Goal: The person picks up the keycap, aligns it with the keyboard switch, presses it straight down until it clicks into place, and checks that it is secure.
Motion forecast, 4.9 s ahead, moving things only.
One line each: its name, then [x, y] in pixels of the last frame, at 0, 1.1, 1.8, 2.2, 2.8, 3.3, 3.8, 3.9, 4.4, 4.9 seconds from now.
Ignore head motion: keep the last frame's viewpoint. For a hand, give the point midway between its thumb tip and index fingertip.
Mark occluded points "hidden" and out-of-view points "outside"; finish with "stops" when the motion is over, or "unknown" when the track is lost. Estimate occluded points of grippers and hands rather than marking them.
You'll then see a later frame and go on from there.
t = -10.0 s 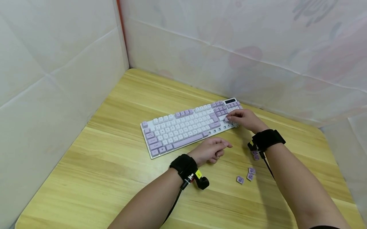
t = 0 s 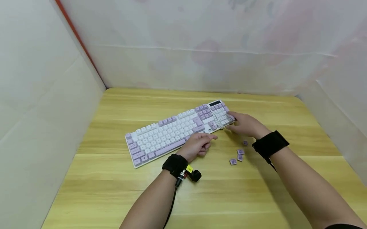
purple keycap: hidden [233, 129] [217, 135] [217, 135] [217, 135] [220, 133] [211, 130] stops
right hand: [231, 119] [234, 131] [219, 137] [219, 136] [219, 137] [223, 134] [214, 130] stops

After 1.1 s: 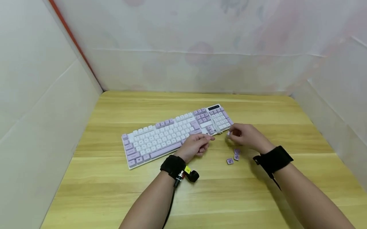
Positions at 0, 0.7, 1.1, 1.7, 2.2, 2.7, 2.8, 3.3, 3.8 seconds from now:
purple keycap: [230, 134] [213, 140] [213, 139] [213, 140] [215, 137] [207, 133] stops
left hand: [215, 140] [215, 143] [216, 144] [217, 144] [216, 144] [215, 148] stops
right hand: [232, 136] [214, 141] [215, 141] [215, 141] [218, 138] [211, 134] stops

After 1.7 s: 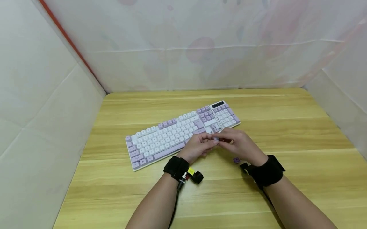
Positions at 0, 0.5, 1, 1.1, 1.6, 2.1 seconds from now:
purple keycap: [216, 139] [219, 136] [211, 133] stops
right hand: [218, 141] [222, 137] [215, 133] stops

